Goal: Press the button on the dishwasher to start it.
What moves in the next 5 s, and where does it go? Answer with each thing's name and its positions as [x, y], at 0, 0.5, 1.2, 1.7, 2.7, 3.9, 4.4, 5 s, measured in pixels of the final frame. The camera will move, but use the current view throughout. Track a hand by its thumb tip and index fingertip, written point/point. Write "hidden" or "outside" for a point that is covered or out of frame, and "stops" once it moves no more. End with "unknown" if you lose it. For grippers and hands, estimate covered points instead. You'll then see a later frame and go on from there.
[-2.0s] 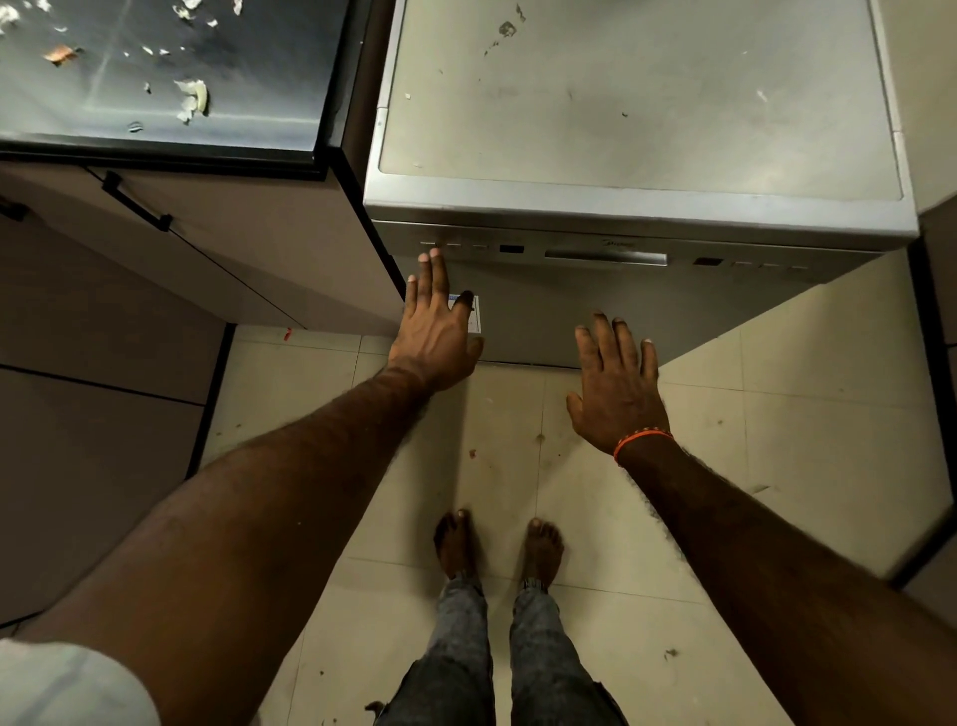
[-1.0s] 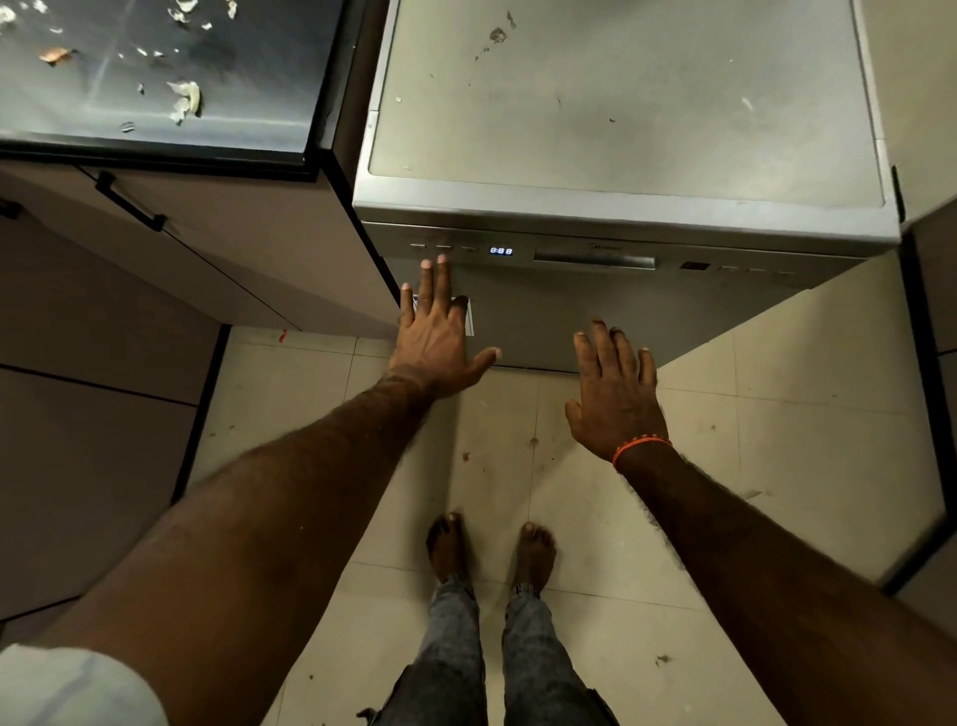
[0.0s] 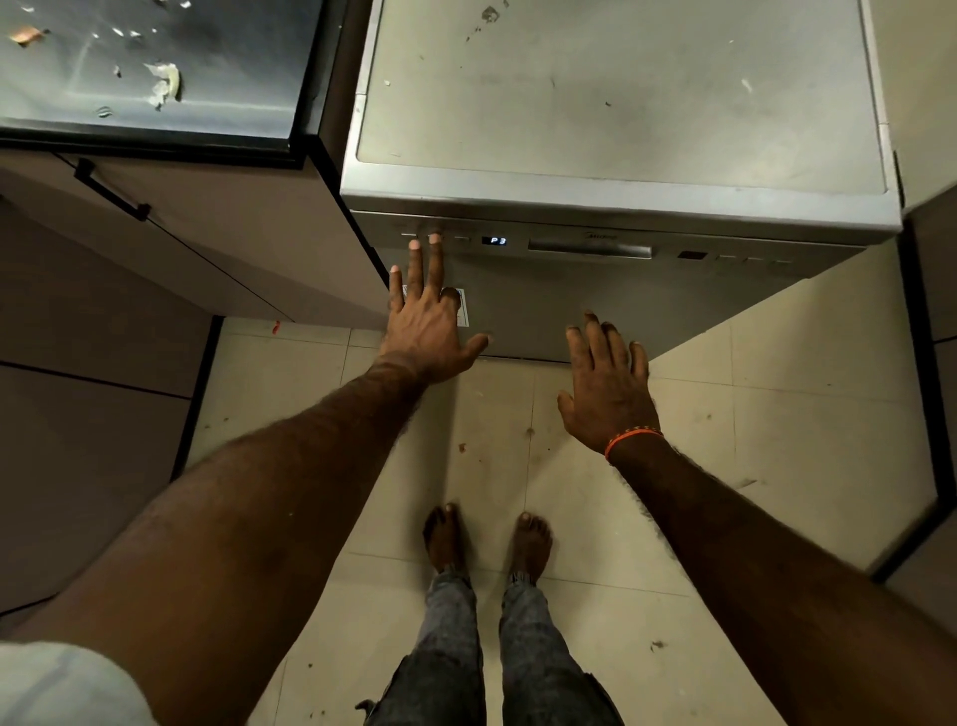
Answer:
left hand: [491, 331]/[451, 302] [492, 333]/[453, 309] [527, 363]/[508, 293] [634, 389]/[630, 307] [648, 362]/[646, 289] [624, 390]/[621, 320] [605, 381]/[589, 301] [568, 388]/[535, 301]
right hand: [561, 395]/[575, 331] [565, 400]/[583, 337] [571, 379]/[588, 315] [671, 367]/[708, 300] [697, 325]/[730, 305] [699, 350]/[727, 332] [661, 374]/[692, 307] [615, 381]/[636, 303]

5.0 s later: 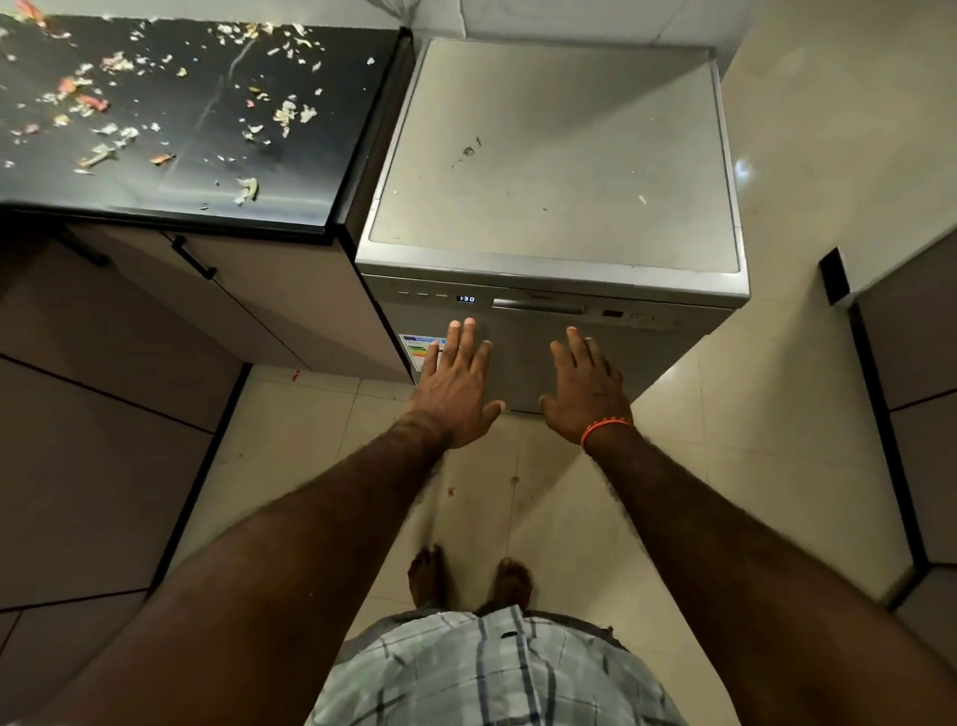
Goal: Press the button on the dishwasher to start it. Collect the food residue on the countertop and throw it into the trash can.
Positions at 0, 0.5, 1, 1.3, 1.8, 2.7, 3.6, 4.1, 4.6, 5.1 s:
onion and garlic peels: [165, 108] [165, 108] [165, 108] [165, 108] [165, 108] [165, 108] [165, 108] [165, 108] [53, 5] [118, 29]
left hand: [504, 399]/[483, 336] [460, 381]/[430, 321] [416, 343]/[383, 284] [394, 326]/[364, 265] [385, 320]/[359, 261] [280, 223]/[247, 193] [199, 159]/[167, 144] [158, 132]/[144, 112] [229, 133]/[209, 100] [237, 93]/[215, 76]
right hand: [543, 398]/[558, 341] [504, 373]/[511, 312] [463, 338]/[461, 278] [442, 321]/[444, 262] [420, 309]/[424, 254] [292, 209]/[299, 179] [201, 152]/[244, 118] [220, 113]/[262, 90] [212, 96]/[244, 81] [303, 60]/[347, 49]

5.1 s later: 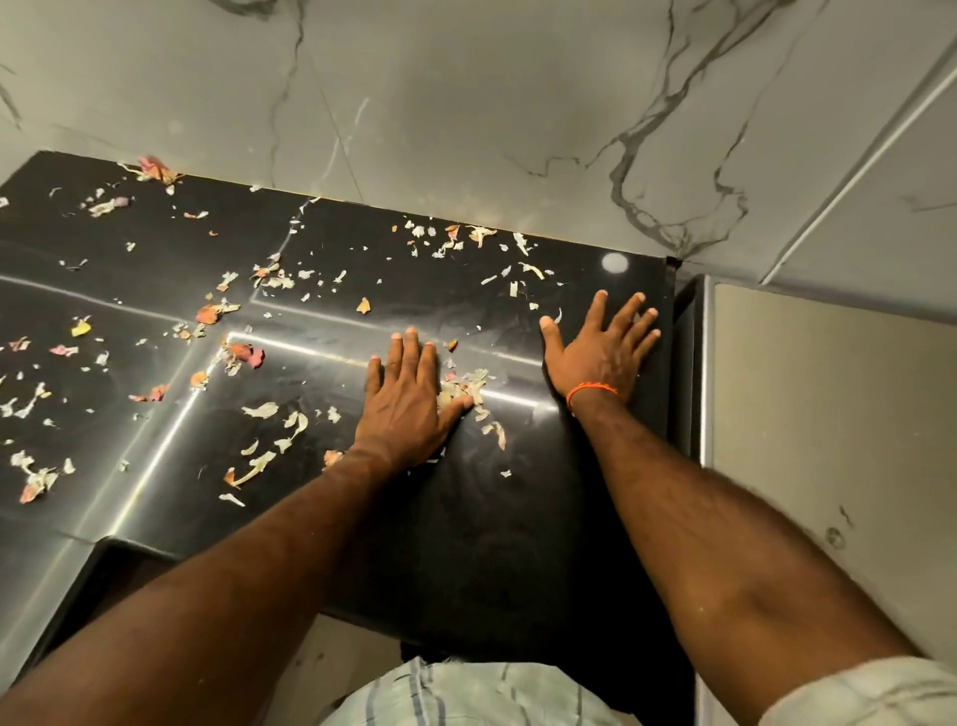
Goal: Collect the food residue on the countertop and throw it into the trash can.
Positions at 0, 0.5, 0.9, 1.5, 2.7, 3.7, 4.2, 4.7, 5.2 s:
onion and garlic peels: [336, 352] [349, 337] [338, 332] [344, 332] [334, 360] [258, 392] [265, 391] [303, 373] [314, 375]
left hand: [469, 392]/[424, 341] [436, 367]/[393, 329] [418, 359]/[384, 320] [422, 365]/[388, 324] [360, 432]/[323, 383] [153, 483]/[128, 441] [175, 464]/[145, 408] [330, 402]/[306, 331] [327, 328]/[305, 273]
right hand: [550, 322]/[607, 301] [485, 284]/[529, 245] [425, 276]/[441, 240] [477, 250]/[480, 234] [437, 393]/[476, 357] [169, 499]/[230, 411] [219, 415]/[270, 364] [371, 306]/[442, 285] [352, 226]/[415, 214]

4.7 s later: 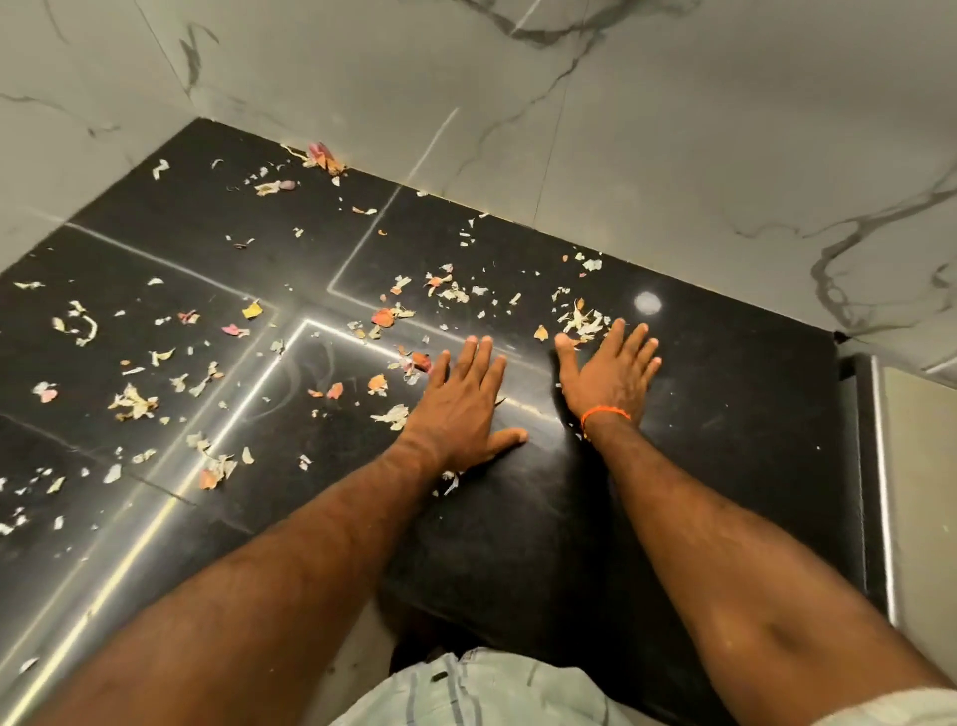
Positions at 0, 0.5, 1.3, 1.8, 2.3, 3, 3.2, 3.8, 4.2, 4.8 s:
onion and garlic peels: [464, 389] [457, 396] [437, 404] [451, 385] [434, 409] [427, 401] [391, 387] [364, 374] [361, 350] [353, 342]
left hand: [528, 430]/[498, 352] [516, 352]/[489, 292] [434, 333]/[399, 290] [450, 391]/[403, 338] [438, 448]/[389, 379] [382, 474]/[335, 407] [327, 481]/[278, 422] [295, 478]/[227, 420] [217, 435]/[163, 393] outside
right hand: [563, 338]/[624, 326] [538, 252]/[589, 248] [438, 259]/[447, 228] [460, 303]/[458, 298] [433, 372]/[444, 332] [410, 430]/[458, 380] [348, 433]/[399, 378] [267, 455]/[331, 369] [244, 387]/[302, 316] outside

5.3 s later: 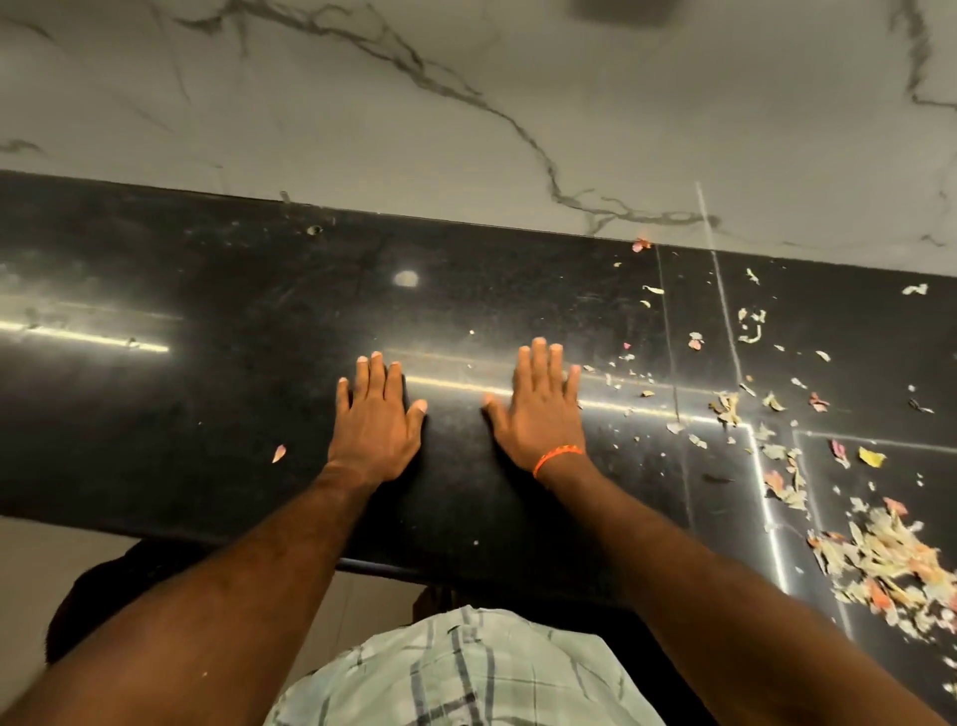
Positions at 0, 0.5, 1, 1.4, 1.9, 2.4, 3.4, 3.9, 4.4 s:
left hand: [418, 399]/[391, 361] [363, 409]/[308, 389] [434, 365]/[398, 339] [582, 353]/[553, 315] [564, 296]/[554, 276] [595, 286]/[594, 261] [595, 285]/[593, 263] [618, 318]/[614, 295] [635, 379]/[621, 349]
right hand: [489, 396]/[529, 350] [395, 402]/[419, 359] [440, 372]/[438, 337] [586, 356]/[603, 324] [569, 341]/[598, 310] [602, 269]/[613, 241] [724, 282]/[778, 282] [715, 323]/[769, 324] [704, 388]/[752, 373]

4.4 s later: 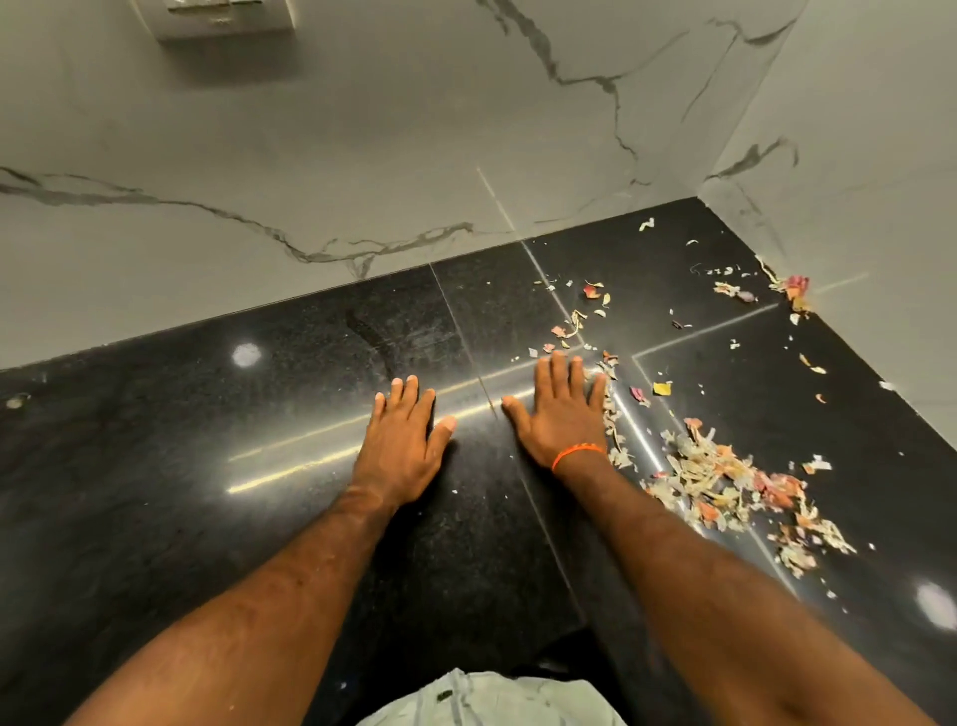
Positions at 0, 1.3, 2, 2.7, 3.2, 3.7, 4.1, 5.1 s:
onion and garlic peels: [718, 479] [648, 459] [610, 419] [613, 397] [577, 400] [530, 388] [521, 379] [497, 392]
small heap of onion and garlic peels: hidden hidden hidden [688, 452] [634, 456] [603, 375] [561, 389] [574, 389]
left hand: [446, 417]/[427, 387] [644, 473]/[626, 412] [577, 432]/[574, 391] [608, 371]/[647, 381] [576, 360]/[600, 358] [525, 351]/[548, 343] [516, 343]/[541, 336] [486, 362]/[512, 351]
right hand: [511, 394]/[548, 357] [711, 429]/[759, 417] [611, 415]/[622, 393] [621, 378]/[623, 386] [659, 447]/[689, 441] [585, 369]/[639, 350] [571, 297]/[597, 278] [573, 392]/[601, 359]

